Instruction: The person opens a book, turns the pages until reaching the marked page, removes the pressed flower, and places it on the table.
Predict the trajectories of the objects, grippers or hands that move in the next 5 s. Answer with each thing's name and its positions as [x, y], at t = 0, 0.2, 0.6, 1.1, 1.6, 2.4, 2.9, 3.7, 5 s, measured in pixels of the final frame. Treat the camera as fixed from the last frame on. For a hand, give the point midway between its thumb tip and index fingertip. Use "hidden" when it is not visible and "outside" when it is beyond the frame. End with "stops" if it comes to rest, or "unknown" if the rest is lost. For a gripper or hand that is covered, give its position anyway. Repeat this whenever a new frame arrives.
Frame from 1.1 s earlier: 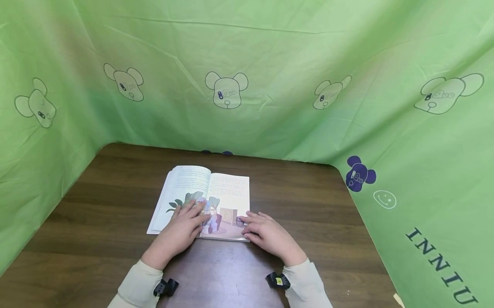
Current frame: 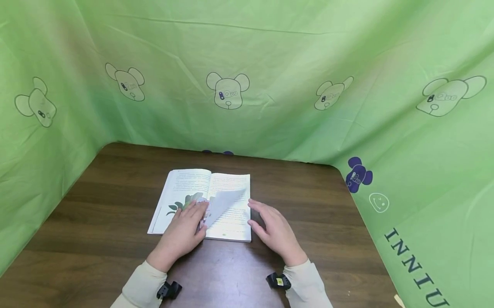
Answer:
left hand: [220, 215] [216, 206] [211, 205] [210, 209] [210, 214] [218, 221] [223, 230] [221, 221] [211, 209]
right hand: [261, 214] [256, 223] [254, 231] [255, 233] [255, 233] [258, 236] [260, 229] [262, 213] [255, 233]

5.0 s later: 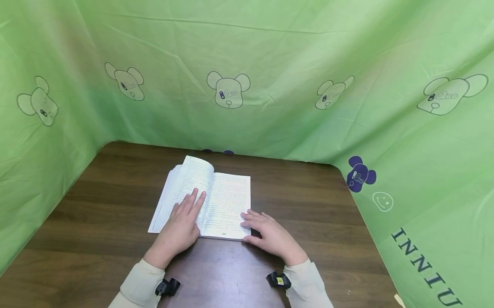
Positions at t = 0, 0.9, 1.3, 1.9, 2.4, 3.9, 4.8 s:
left hand: [212, 208] [214, 216] [222, 227] [223, 227] [216, 207] [211, 210] [211, 213]
right hand: [256, 233] [259, 236] [260, 230] [259, 221] [257, 224] [254, 226] [241, 220]

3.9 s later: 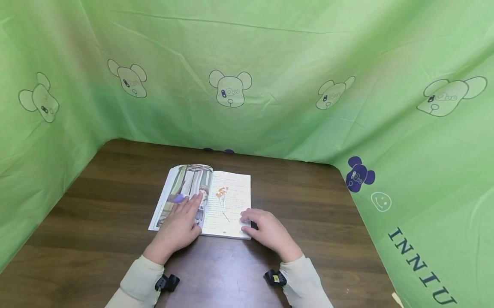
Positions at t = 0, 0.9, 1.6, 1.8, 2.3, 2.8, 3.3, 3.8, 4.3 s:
pressed orange flower with thin stem: [222, 198] [222, 198] [222, 198] [222, 198] [219, 198] [218, 198] [222, 192] [232, 183] [253, 176]
right hand: [254, 225] [241, 218] [242, 220] [242, 220] [243, 219] [245, 217] [248, 212] [257, 204] [275, 197]

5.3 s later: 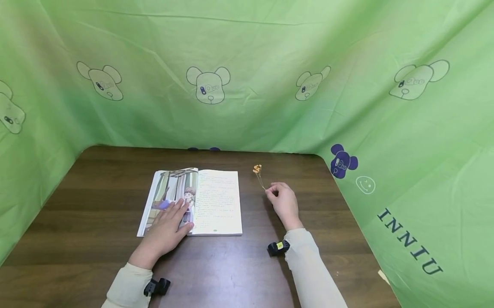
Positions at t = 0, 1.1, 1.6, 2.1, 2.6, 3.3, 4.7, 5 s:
right hand: [280, 192] [280, 196] [280, 196] [280, 193] [280, 188] [263, 194] [245, 226] [246, 227]

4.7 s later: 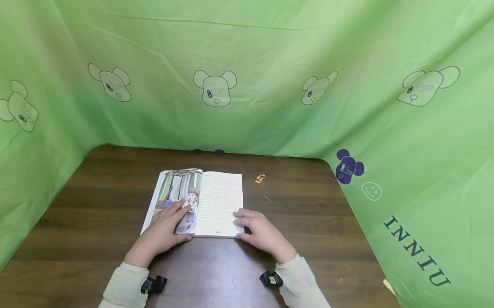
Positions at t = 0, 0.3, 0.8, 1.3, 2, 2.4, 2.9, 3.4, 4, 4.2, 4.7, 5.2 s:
illustrated paperback book: [198, 204] [199, 203] [200, 203] [199, 203] [201, 201] [202, 200] [203, 199] [205, 199] [210, 199] [210, 199] [211, 200] [215, 200]
left hand: [203, 221] [199, 221] [190, 218] [191, 215] [198, 212] [201, 207] [201, 202] [207, 204] [214, 201] [215, 201] [219, 201] [224, 201]

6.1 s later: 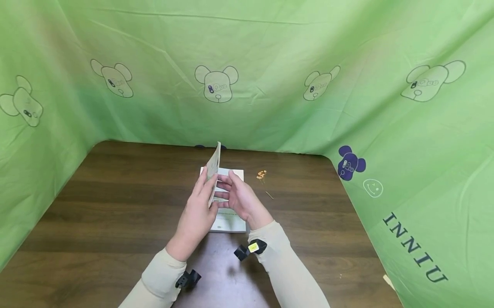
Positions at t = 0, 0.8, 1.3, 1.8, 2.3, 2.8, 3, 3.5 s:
left hand: [229, 189] [236, 207] [226, 215] [229, 218] [230, 219] stops
right hand: [234, 174] [238, 178] [243, 182] [250, 187] [254, 193] [256, 196] stops

